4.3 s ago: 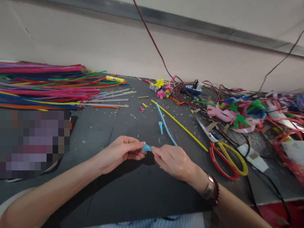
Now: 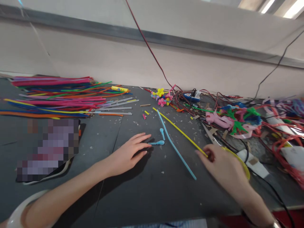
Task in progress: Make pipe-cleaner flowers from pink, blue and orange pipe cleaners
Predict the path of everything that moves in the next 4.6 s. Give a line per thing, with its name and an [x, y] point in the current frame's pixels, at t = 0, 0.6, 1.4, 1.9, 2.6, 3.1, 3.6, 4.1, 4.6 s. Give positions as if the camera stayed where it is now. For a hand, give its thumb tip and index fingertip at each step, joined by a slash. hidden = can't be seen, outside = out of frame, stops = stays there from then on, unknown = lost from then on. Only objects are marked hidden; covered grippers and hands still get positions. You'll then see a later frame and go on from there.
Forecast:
short light blue pipe-cleaner bud: [157, 143] [149, 133] stops
long light blue pipe cleaner: [173, 145] [167, 159] [163, 145] [133, 169] [150, 157] [123, 176] [132, 174] [126, 176] [117, 179]
left hand: [146, 152]/[153, 150] [155, 153]/[164, 141] [163, 149]/[167, 151] [161, 151]/[157, 161] [162, 162]/[160, 166] [160, 150]/[157, 160] [160, 155]/[154, 166] [163, 158]/[161, 165] [159, 150]/[161, 155]

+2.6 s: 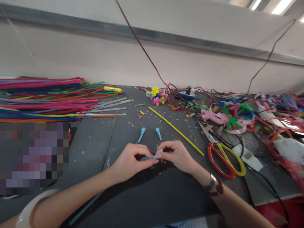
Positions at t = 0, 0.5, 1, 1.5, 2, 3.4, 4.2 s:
long light blue pipe cleaner: [145, 159] [116, 181] [125, 179] [120, 182] [110, 185] [155, 149] [153, 151]
left hand: [158, 163]/[155, 167] [155, 151]/[153, 162] [154, 157]/[149, 168] [158, 159]/[157, 167] [154, 151]/[157, 156] [153, 153]/[154, 154] [155, 155]/[152, 157]
right hand: [156, 158]/[156, 158] [156, 150]/[155, 150] [156, 158]/[154, 157] [157, 154]/[160, 154] [157, 142]/[158, 146] [160, 150]/[162, 158] [156, 149]/[156, 156]

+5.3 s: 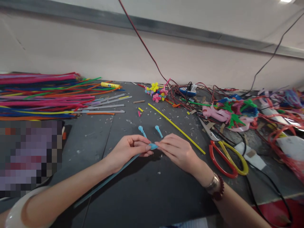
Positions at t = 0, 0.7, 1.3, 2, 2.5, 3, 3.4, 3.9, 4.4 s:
long light blue pipe cleaner: [123, 167] [121, 167] [111, 120] [100, 127] [151, 181] [177, 179] [174, 171] [175, 167] [164, 171]
left hand: [152, 148]/[151, 144] [149, 144]/[151, 140] [150, 146]/[151, 140] [150, 143]/[152, 141] [151, 146]/[152, 142] [152, 147]/[151, 145] [152, 148]/[150, 147] [151, 143]/[153, 147] [158, 158]/[160, 156]
right hand: [161, 150]/[155, 146] [160, 146]/[156, 148] [158, 147]/[156, 155] [158, 144]/[156, 149] [156, 147]/[153, 151] [154, 149]/[151, 157] [154, 153]/[153, 161] [155, 151]/[154, 157] [157, 147]/[156, 150]

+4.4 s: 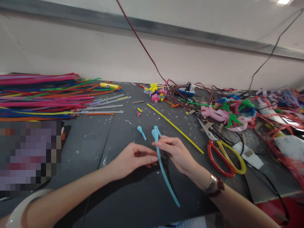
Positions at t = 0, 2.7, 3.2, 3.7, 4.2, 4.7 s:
long light blue pipe cleaner: [162, 170] [144, 162] [142, 164] [154, 155] [153, 153] [156, 149]
scissors with red and yellow handles: [218, 149] [199, 172] [212, 171] [214, 158] [217, 146] [217, 146]
left hand: [156, 157]/[158, 155] [154, 151]/[152, 155] [154, 152]/[151, 155] [152, 154]/[157, 157] [148, 152]/[155, 152] [152, 153]/[155, 154]
right hand: [156, 146]/[154, 150] [187, 174]/[206, 188] [195, 171]/[213, 182] unknown

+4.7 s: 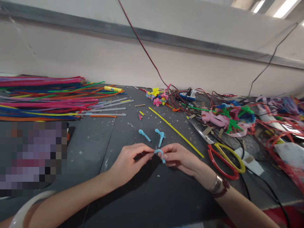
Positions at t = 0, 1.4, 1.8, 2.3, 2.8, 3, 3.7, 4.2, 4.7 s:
long light blue pipe cleaner: [157, 152] [155, 164] [156, 163] [157, 168] [158, 162] [153, 165] [157, 160] [156, 154] [155, 154]
left hand: [153, 155]/[156, 157] [159, 160]/[159, 168] [160, 167]/[159, 173] [160, 174]/[159, 177] [158, 166]/[155, 172] [158, 165]/[152, 175] [157, 165]/[155, 170] [155, 160]/[156, 164] [152, 161]/[155, 162]
right hand: [161, 160]/[159, 160] [160, 158]/[155, 160] [162, 162]/[155, 158] [159, 165]/[156, 165] [158, 160]/[158, 161] [160, 165]/[154, 159] [157, 161]/[158, 163] [158, 153]/[159, 154] [158, 153]/[156, 158]

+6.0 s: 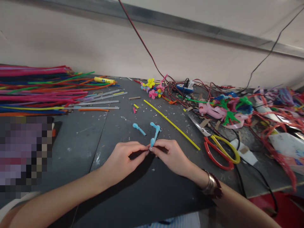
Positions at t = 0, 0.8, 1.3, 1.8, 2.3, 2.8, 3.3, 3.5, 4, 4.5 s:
long light blue pipe cleaner: [152, 144] [151, 152] [143, 149] [148, 149] [149, 147] [149, 157] [150, 152] [148, 149] [149, 149] [149, 153]
left hand: [148, 152]/[152, 152] [148, 155]/[151, 157] [149, 151]/[148, 150] [149, 150]/[143, 147] [147, 147]/[149, 143] [150, 156]/[151, 151] [149, 150]/[148, 149] [149, 150]/[148, 149] [148, 149]/[149, 149] [148, 151]/[149, 146]
right hand: [151, 149]/[149, 154] [155, 156]/[157, 163] [154, 151]/[152, 156] [154, 151]/[153, 155] [158, 148]/[151, 147] [154, 151]/[150, 156] [150, 157]/[150, 159] [150, 154]/[148, 157] [151, 154]/[147, 152] [151, 160]/[150, 161]

